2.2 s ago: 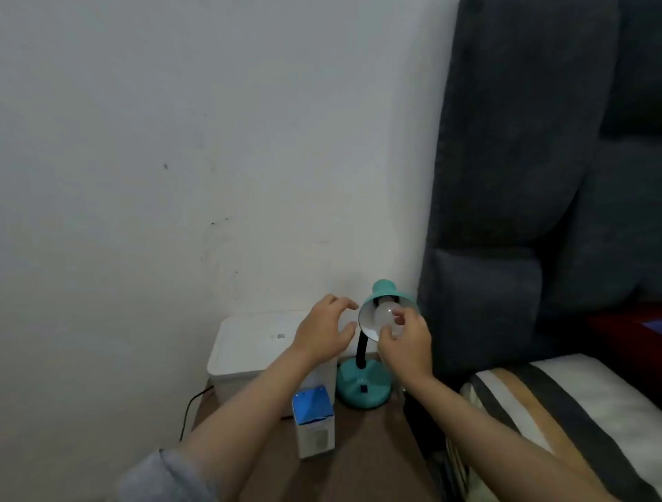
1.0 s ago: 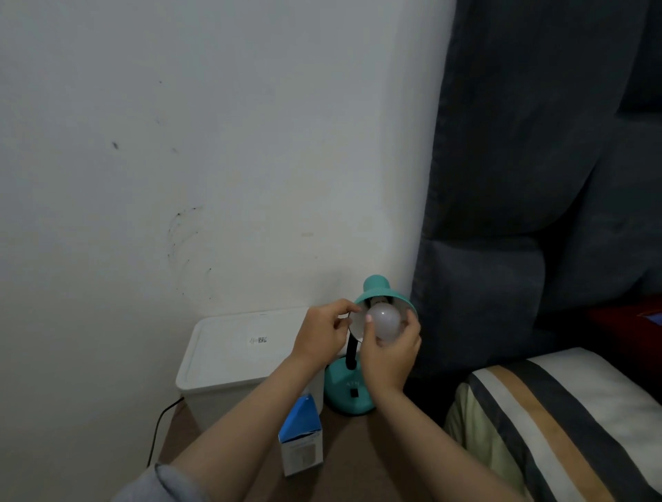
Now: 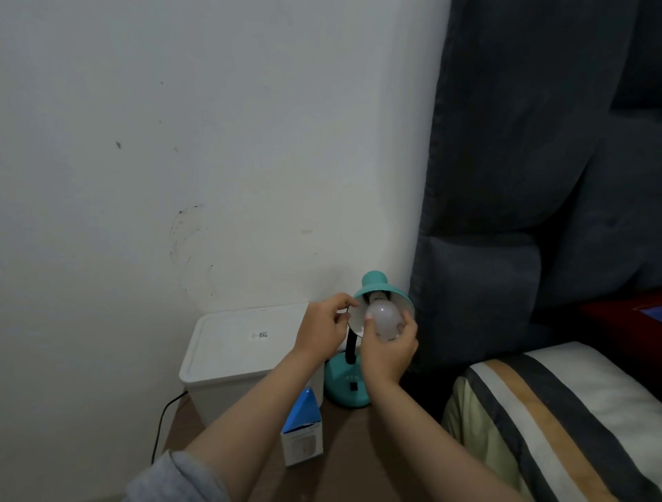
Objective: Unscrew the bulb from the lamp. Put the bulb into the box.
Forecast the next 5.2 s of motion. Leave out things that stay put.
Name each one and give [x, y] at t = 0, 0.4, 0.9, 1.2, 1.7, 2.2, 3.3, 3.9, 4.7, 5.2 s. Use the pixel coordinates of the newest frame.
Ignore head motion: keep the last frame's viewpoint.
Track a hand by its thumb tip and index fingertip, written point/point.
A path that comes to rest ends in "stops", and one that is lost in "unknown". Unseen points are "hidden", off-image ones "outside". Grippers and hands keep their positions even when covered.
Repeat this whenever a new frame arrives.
white light bulb: [383, 317] [378, 317] [380, 315] [383, 315] [383, 316] [382, 316] [377, 316] [380, 378] [342, 430] hidden
left hand: [345, 314]/[356, 305] [343, 316]/[355, 307] [342, 316]/[356, 308] [344, 315]/[356, 308] [344, 315]/[356, 308] [344, 316]/[356, 308] [342, 314]/[355, 307] [328, 371]/[324, 353] [306, 417]/[283, 406] [298, 427]/[281, 409]
right hand: [369, 315]/[399, 307] [367, 328]/[382, 304] [368, 325]/[388, 303] [372, 310]/[403, 308] [372, 313]/[404, 307] [369, 326]/[380, 302] [365, 316]/[394, 312] [368, 393]/[396, 372] [334, 432]/[345, 419] [315, 425]/[312, 405]

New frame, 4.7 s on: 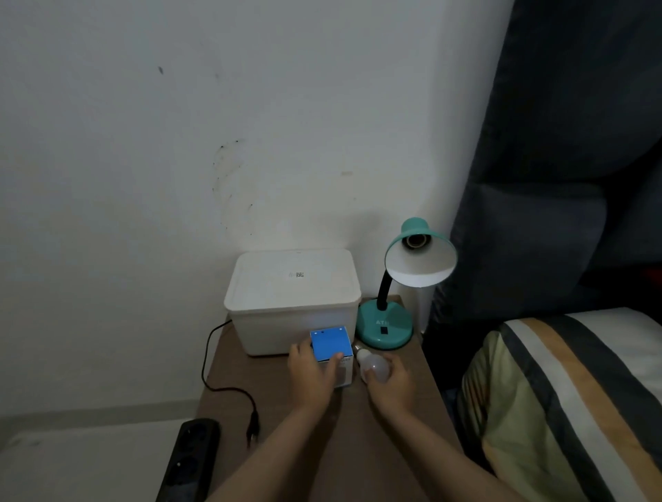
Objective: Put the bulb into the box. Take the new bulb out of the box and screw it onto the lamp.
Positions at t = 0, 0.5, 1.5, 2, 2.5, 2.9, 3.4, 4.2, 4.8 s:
white light bulb: hidden hidden [327, 355] [325, 352] [351, 327] [375, 368] [376, 375] [378, 386] [440, 292]
blue and white bulb box: [332, 356] [333, 356] [328, 365] [329, 367] [329, 367] [328, 367] [329, 367] stops
left hand: [340, 351]/[318, 340] [333, 358]/[317, 342] [332, 370]/[319, 320] [331, 374]/[312, 320] [330, 372]/[313, 321] [331, 370]/[318, 330] [329, 370]/[319, 359] [328, 363]/[319, 354] [373, 286]/[371, 271]
right hand: [365, 367]/[376, 358] [348, 359]/[346, 342] [344, 352]/[342, 314] [322, 361]/[330, 335] [347, 327]/[353, 307] [353, 320]/[358, 321] [333, 364]/[335, 355] [354, 344]/[359, 359] [424, 292]/[438, 269]

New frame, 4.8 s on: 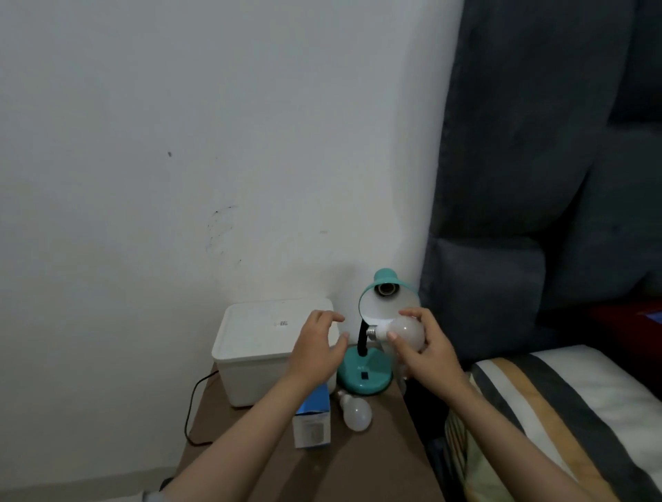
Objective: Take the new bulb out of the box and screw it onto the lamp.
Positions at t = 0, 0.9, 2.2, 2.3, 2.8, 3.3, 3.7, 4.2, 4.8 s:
white light bulb: [401, 332] [388, 304] stops
left hand: [347, 331]/[345, 317] [359, 307]/[368, 299] stops
right hand: [389, 333]/[400, 313] [376, 315]/[386, 298] [379, 307]/[402, 308] [376, 311]/[397, 300] [376, 319]/[392, 301] [377, 316]/[393, 299] [377, 321]/[394, 300] [380, 327]/[399, 306] [379, 316]/[402, 307]

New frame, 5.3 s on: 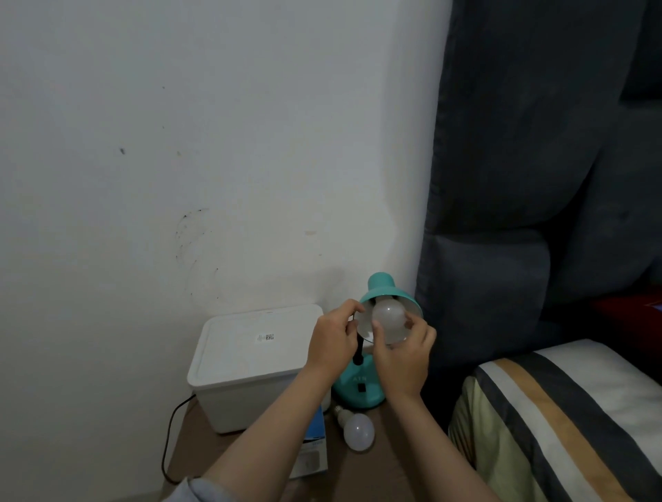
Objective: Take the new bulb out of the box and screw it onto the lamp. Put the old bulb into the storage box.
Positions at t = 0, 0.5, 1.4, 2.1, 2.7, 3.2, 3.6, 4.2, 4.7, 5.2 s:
white storage box lid: [260, 343] [260, 343] [260, 343] [260, 343] [260, 343] [263, 342] [265, 339] [272, 346] outside outside
left hand: [351, 322]/[363, 311] [352, 322]/[365, 312] [350, 322]/[364, 313] [351, 321]/[363, 309] [258, 364]/[237, 344] [247, 375]/[210, 353] [245, 369]/[209, 349] [234, 414]/[192, 375] outside outside
right hand: [373, 323]/[403, 315] [374, 324]/[400, 313] [372, 329]/[396, 311] [373, 328]/[388, 304] [304, 367]/[315, 336] [285, 376]/[316, 327] [282, 371]/[309, 332] [294, 404]/[330, 332] outside outside

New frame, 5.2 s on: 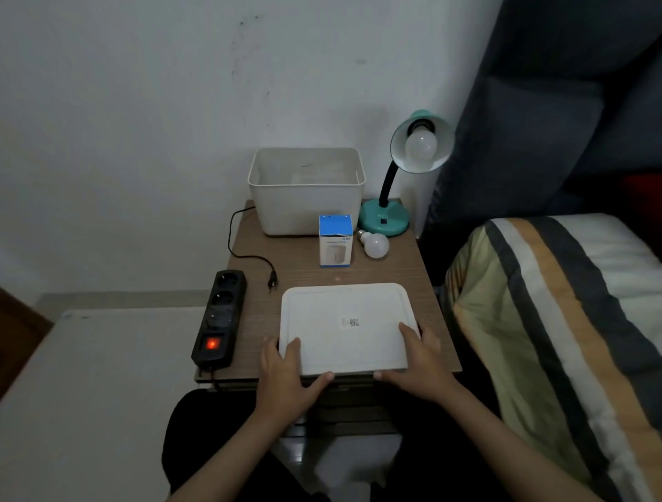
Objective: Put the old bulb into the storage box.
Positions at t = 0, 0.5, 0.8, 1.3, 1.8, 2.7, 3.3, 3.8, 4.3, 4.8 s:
white light bulb: [374, 244] [374, 244] [374, 243] [361, 163] [326, 169] [329, 165] [329, 165] [329, 165] hidden hidden
white storage box lid: [349, 327] [353, 346] [353, 346] [353, 346] [353, 346] [353, 346] [346, 328] [332, 269] [309, 177] [310, 176]
left hand: [331, 371]/[296, 338] [302, 215]/[265, 190] [302, 185]/[255, 172] [302, 183]/[250, 171] [301, 182]/[249, 172] [306, 210]/[267, 193] [324, 359]/[296, 345] [298, 286]/[276, 274] [274, 175]/[258, 175] [279, 171]/[265, 176]
right hand: [372, 372]/[402, 321] [373, 246]/[378, 229] [368, 245]/[376, 234] [357, 176]/[368, 153] [325, 169]/[328, 159] [351, 238]/[353, 217] [383, 348]/[401, 319] [366, 284]/[387, 256] [334, 176]/[344, 174] [332, 175]/[342, 173]

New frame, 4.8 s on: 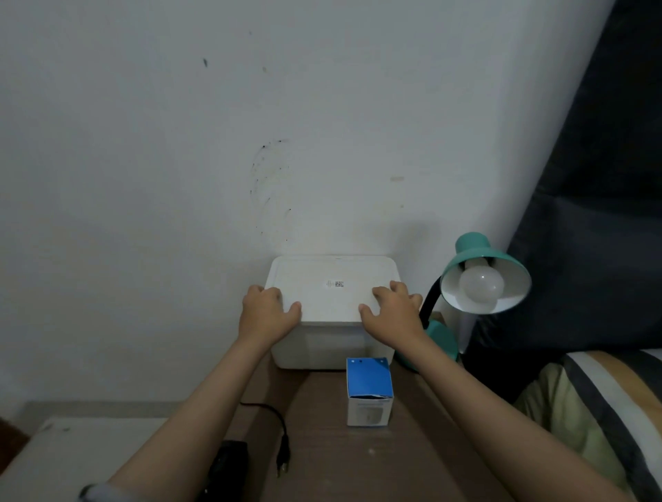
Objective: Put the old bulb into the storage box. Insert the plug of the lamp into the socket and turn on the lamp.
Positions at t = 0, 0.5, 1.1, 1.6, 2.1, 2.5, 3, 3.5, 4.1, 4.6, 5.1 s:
black lamp plug with cord: [283, 454] [283, 454] [283, 454] [283, 454] [278, 458] [259, 461] [234, 445] [215, 461] [211, 463] [216, 464] [217, 468]
left hand: [297, 301]/[280, 303] [296, 304]/[278, 316] [297, 313]/[268, 300] outside/[212, 471] outside/[201, 501] outside outside outside outside outside outside
right hand: [363, 306]/[374, 298] [362, 304]/[374, 294] [359, 307]/[373, 291] [288, 441]/[286, 435] [273, 459]/[275, 442] [249, 461]/[251, 441] [226, 446]/[226, 441] [212, 462]/[210, 458] [215, 464]/[211, 464] [219, 463]/[214, 461] [254, 474]/[247, 452]

